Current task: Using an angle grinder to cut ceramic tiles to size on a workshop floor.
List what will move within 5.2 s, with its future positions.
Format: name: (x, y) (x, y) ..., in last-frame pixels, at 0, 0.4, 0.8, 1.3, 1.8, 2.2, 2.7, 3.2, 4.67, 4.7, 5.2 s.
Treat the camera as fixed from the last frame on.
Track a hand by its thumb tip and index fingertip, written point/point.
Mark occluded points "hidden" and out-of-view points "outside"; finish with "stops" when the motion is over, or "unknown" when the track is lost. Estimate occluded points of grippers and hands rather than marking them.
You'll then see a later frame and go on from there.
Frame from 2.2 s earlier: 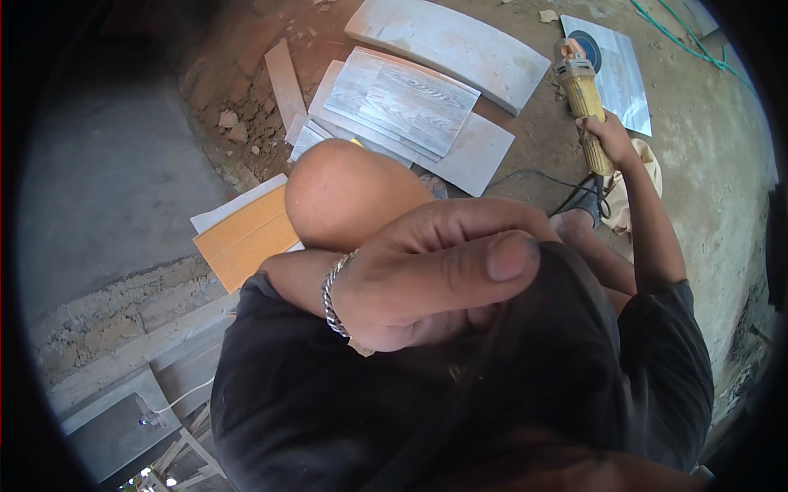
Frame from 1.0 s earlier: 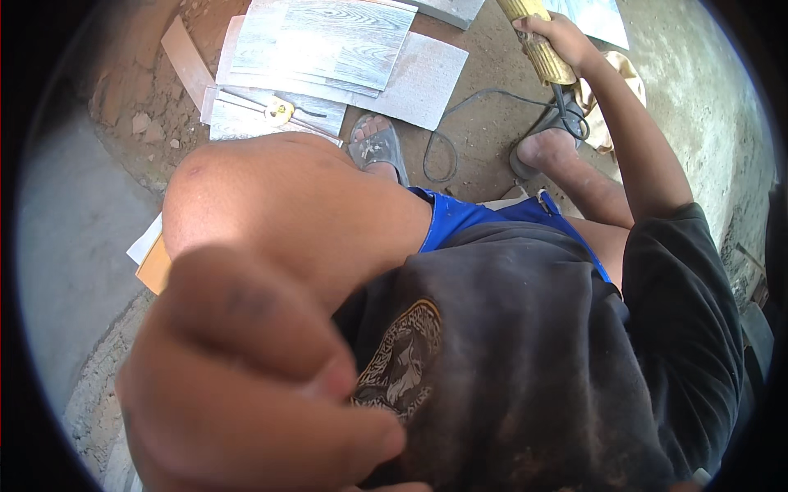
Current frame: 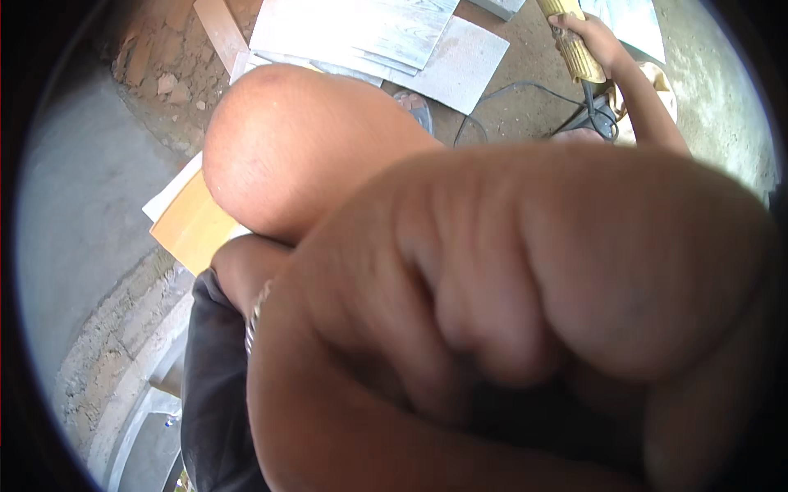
yellow angle grinder: (568, 27) (558, 6) outside outside outside outside outside outside outside outside outside
left hand: (439, 443)/(587, 338) (384, 463)/(561, 356) (305, 38)/(281, 29) unknown
right hand: (562, 22)/(566, 31) (544, 9)/(545, 15) outside outside outside outside outside (316, 2)/outside (319, 2)/outside (320, 2)/outside (329, 0)/outside

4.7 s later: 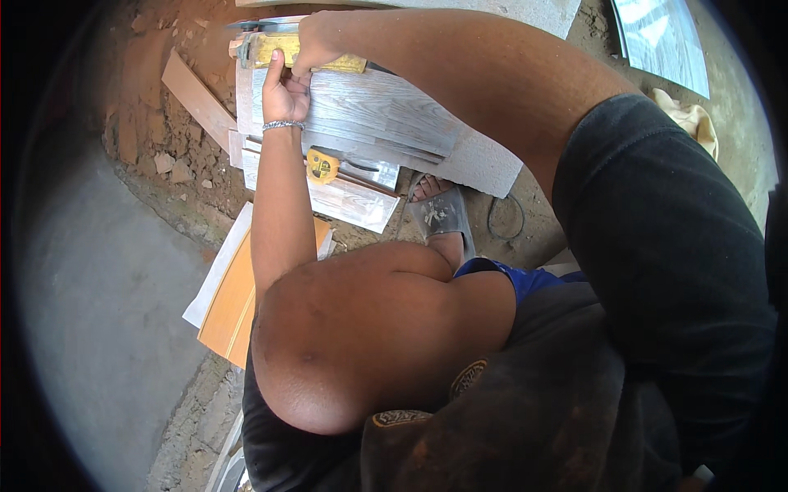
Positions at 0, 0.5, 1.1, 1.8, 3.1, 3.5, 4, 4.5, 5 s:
yellow angle grinder: (286, 52) (299, 50) (316, 52) (327, 53) (362, 55) (389, 60) (400, 61) (415, 65) (460, 76)
grey wood-grain tile: (379, 107) (379, 107) (387, 107) (391, 111) (394, 105) (392, 108) (393, 105) (393, 102) (394, 99)
left hand: (275, 51)/(288, 49) (285, 50)/(300, 51) (389, 132)/(346, 95) (397, 137)/(349, 95) (399, 138)/(353, 95) (408, 137)/(367, 92) unknown
right hand: (299, 75)/(312, 55) (309, 76)/(332, 54) (328, 78)/(345, 60) (345, 76)/(363, 52) (383, 83)/(397, 54) (411, 88)/(422, 65) (423, 89)/(433, 58) (437, 96)/(452, 68) (485, 105)/(484, 73)

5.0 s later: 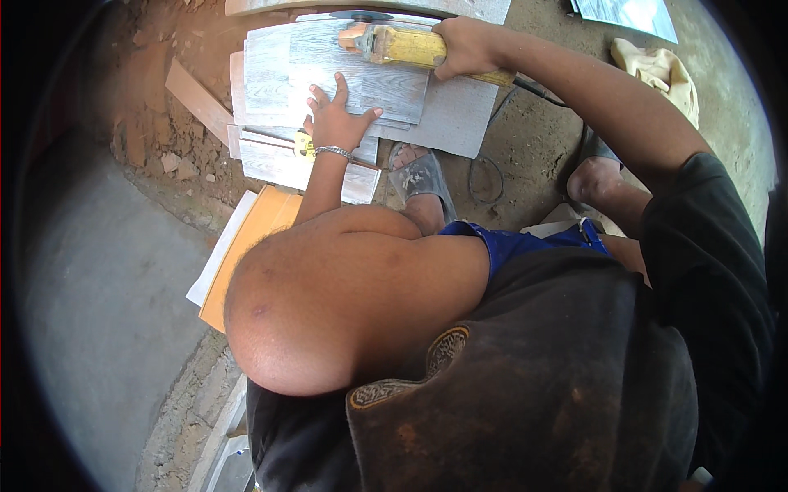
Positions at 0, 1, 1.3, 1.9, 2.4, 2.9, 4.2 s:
yellow angle grinder: (419, 49) (410, 48) (438, 52) (421, 50) (437, 52) (452, 57) (478, 64)
right hand: (443, 71)/(442, 45) (437, 70)/(439, 44) (460, 78)/(462, 51) (447, 72)/(445, 46) (460, 78)/(462, 50) (480, 82)/(478, 58) (506, 92)/(503, 68)

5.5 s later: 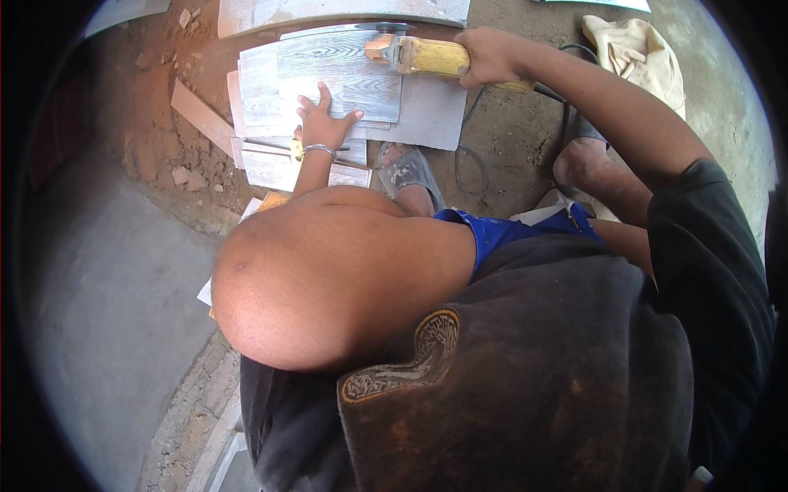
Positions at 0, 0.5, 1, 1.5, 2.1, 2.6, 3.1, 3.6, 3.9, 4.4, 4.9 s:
yellow angle grinder: (442, 58) (445, 59) (424, 55) (431, 57) (425, 54) (372, 50) (283, 57) (267, 65) (281, 60) (319, 55) (366, 52)
grey wood-grain tile: hidden hidden (340, 79) (340, 79) (340, 78) (345, 85) (352, 89) (350, 92) (352, 90) (346, 88) (346, 81)
right hand: (468, 79)/(467, 57) (470, 83)/(471, 60) (449, 75)/(450, 52) (458, 76)/(459, 54) (453, 74)/(453, 52) (397, 69)/(404, 48) (299, 75)/(313, 51) (283, 77)/(299, 56) (297, 74)/(313, 52) (336, 74)/(349, 44) (389, 72)/(400, 45)

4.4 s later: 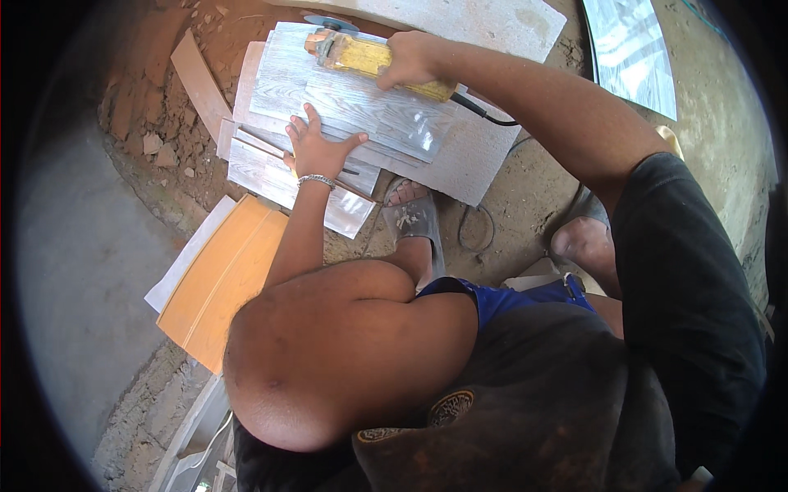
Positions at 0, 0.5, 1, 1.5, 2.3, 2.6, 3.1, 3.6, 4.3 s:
yellow angle grinder: (369, 59) (423, 77) (465, 96) (483, 105) (453, 90) (423, 74) (384, 54) (356, 47) (335, 44)
right hand: (383, 87)/(402, 60) (443, 108)/(456, 83) (481, 127)/(487, 102) (502, 138)/(507, 115) (472, 120)/(481, 99) (439, 107)/(457, 85) (389, 91)/(401, 65) (370, 89)/(386, 72) (343, 69)/(371, 46)

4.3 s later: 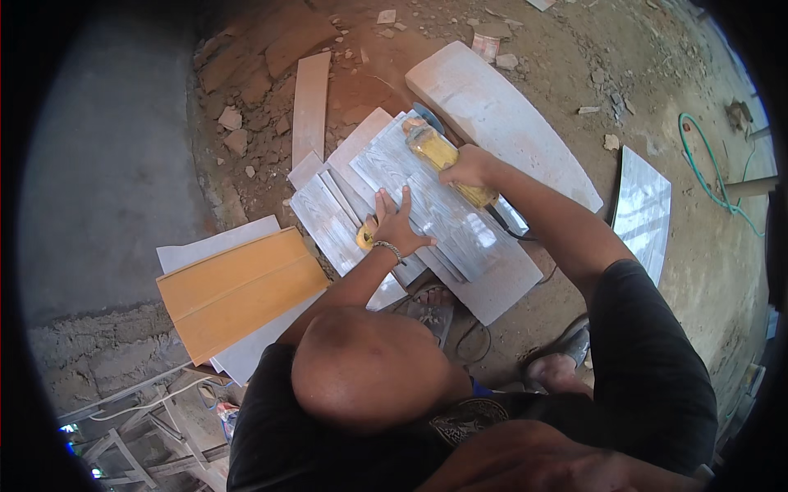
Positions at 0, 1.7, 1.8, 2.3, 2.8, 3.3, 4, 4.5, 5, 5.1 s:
yellow angle grinder: (443, 156) (632, 184) (638, 191) (650, 199) (638, 189) (629, 170) (623, 158) (607, 146) (600, 151) (601, 153)
grey wood-grain tile: (438, 212) (513, 299) (513, 299) (513, 299) (513, 299) (513, 299) (434, 203) (418, 156) (403, 162) (403, 170)
left hand: (435, 245)/(402, 186) outside/(590, 489) outside/(586, 490) outside outside (571, 353)/(581, 339) (431, 256)/(434, 256) (378, 199)/(385, 192) (372, 208)/(380, 200) (381, 213)/(385, 204)
right hand: (442, 181)/(464, 171) (620, 143)/(613, 160) (619, 141)/(614, 156) (630, 139)/(630, 152) (623, 140)/(605, 148) (620, 144)/(609, 156) (610, 130)/(607, 141) (592, 114)/(590, 127) (584, 120)/(583, 132) (586, 119)/(584, 132)

